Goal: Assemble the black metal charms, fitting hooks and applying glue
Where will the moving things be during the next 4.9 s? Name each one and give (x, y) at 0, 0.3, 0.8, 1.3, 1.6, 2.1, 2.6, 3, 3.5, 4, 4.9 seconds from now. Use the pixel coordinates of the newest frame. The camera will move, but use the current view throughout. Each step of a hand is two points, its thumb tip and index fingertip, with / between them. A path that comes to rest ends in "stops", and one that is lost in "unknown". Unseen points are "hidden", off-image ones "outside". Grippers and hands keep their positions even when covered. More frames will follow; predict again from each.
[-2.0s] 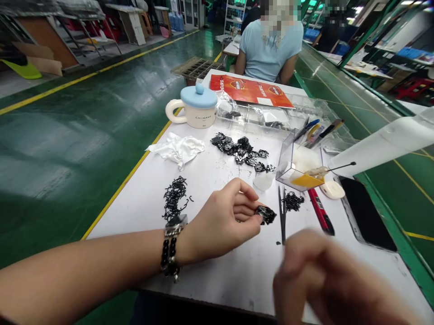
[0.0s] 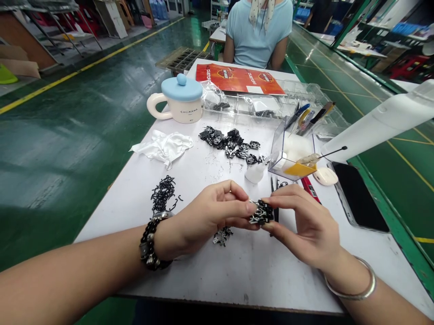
black metal charm: (262, 213) (264, 220) (268, 241) (275, 271) (279, 295) (272, 235) (271, 236) (273, 240) (274, 247) (274, 258) (270, 239)
small black hook: (180, 198) (180, 198) (180, 198) (177, 205) (267, 202) (280, 232) (277, 237) hidden hidden hidden hidden
left hand: (261, 208)/(246, 201) (270, 225)/(256, 210) unknown
right hand: (265, 223)/(266, 204) (274, 223)/(261, 202) (196, 205)/(188, 205) (184, 201)/(184, 204) (268, 206)/(269, 209) (289, 234)/(289, 238) (289, 236)/(280, 237) (280, 238)/(286, 241) (278, 247)/(273, 236) (278, 269)/(266, 252) (288, 242)/(276, 236)

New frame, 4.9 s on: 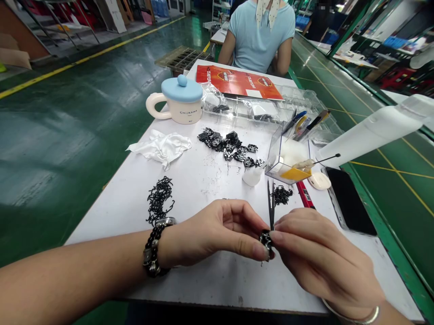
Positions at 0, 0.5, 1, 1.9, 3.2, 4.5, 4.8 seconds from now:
black metal charm: (267, 243) (269, 249) (270, 269) (269, 248) (266, 242) (257, 210) (258, 213)
small black hook: hidden hidden hidden hidden (287, 199) (274, 214) (270, 223)
left hand: (267, 261)/(264, 231) (269, 274)/(267, 240) (270, 287)/(270, 258) (265, 251)/(269, 234) (263, 245)/(265, 228) (259, 213)/(258, 201) (261, 216)/(259, 200)
right hand: (283, 246)/(273, 240) (276, 247)/(272, 243) (280, 271)/(277, 266) (297, 217)/(295, 215) (288, 201)/(291, 204) (278, 217)/(280, 216) (275, 226)/(279, 225)

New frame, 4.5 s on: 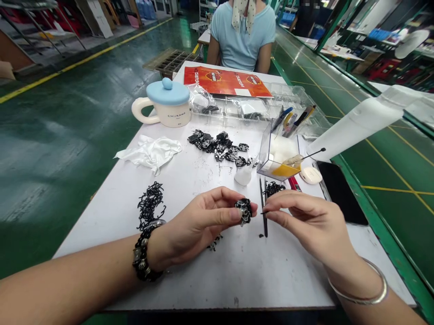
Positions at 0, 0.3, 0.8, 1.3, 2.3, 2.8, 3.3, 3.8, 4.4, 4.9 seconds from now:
black metal charm: (243, 211) (246, 214) (246, 214) (246, 216) (245, 214) (244, 214) (243, 212) (240, 207) (251, 220) (247, 229)
small black hook: (263, 213) (257, 223) (253, 220) (253, 221) hidden hidden hidden hidden hidden hidden
left hand: (245, 214)/(245, 202) (248, 217)/(247, 201) (249, 217)/(245, 205) (248, 217)/(245, 206) (250, 215)/(244, 207) (248, 213)/(242, 206) (246, 213)/(242, 206) (244, 209)/(242, 202) (248, 218)/(249, 206) (237, 229)/(260, 221)
right hand: (267, 216)/(268, 215) (263, 226)/(265, 225) (258, 225)/(255, 221) (261, 221)/(255, 220) (260, 221)/(257, 225) (261, 222)/(252, 220) (258, 225)/(250, 219) (259, 226)/(247, 215) (259, 226)/(250, 212) (251, 230)/(246, 230)

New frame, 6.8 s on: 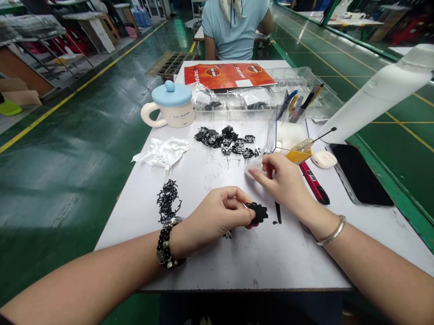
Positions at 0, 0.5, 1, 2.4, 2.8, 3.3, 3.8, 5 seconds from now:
black metal charm: (256, 213) (255, 210) (255, 211) (254, 209) (252, 206) stops
small white glue bottle: (254, 167) (351, 168) (344, 199) (337, 161) (258, 169) stops
thin black applicator stick: (317, 139) (317, 139) (317, 139) (317, 139) (317, 139) (313, 141) (325, 167) hidden
left hand: (260, 213)/(252, 210) (258, 211)/(250, 209) (258, 213)/(251, 211) (256, 209)/(250, 208) (257, 207)/(248, 204) stops
right hand: (252, 170)/(262, 168) (359, 162)/(343, 164) (325, 201)/(341, 201) (335, 158)/(337, 163) (255, 178)/(262, 161) (320, 137)/(319, 126) (369, 147)/(414, 150) unknown

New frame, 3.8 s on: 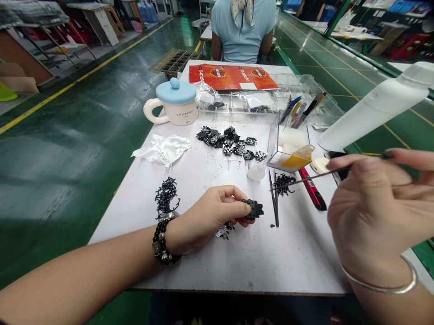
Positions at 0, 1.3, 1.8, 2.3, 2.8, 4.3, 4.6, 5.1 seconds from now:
thin black applicator stick: (325, 173) hidden (326, 144) (327, 180) (296, 192) (361, 137) (323, 147) (329, 143)

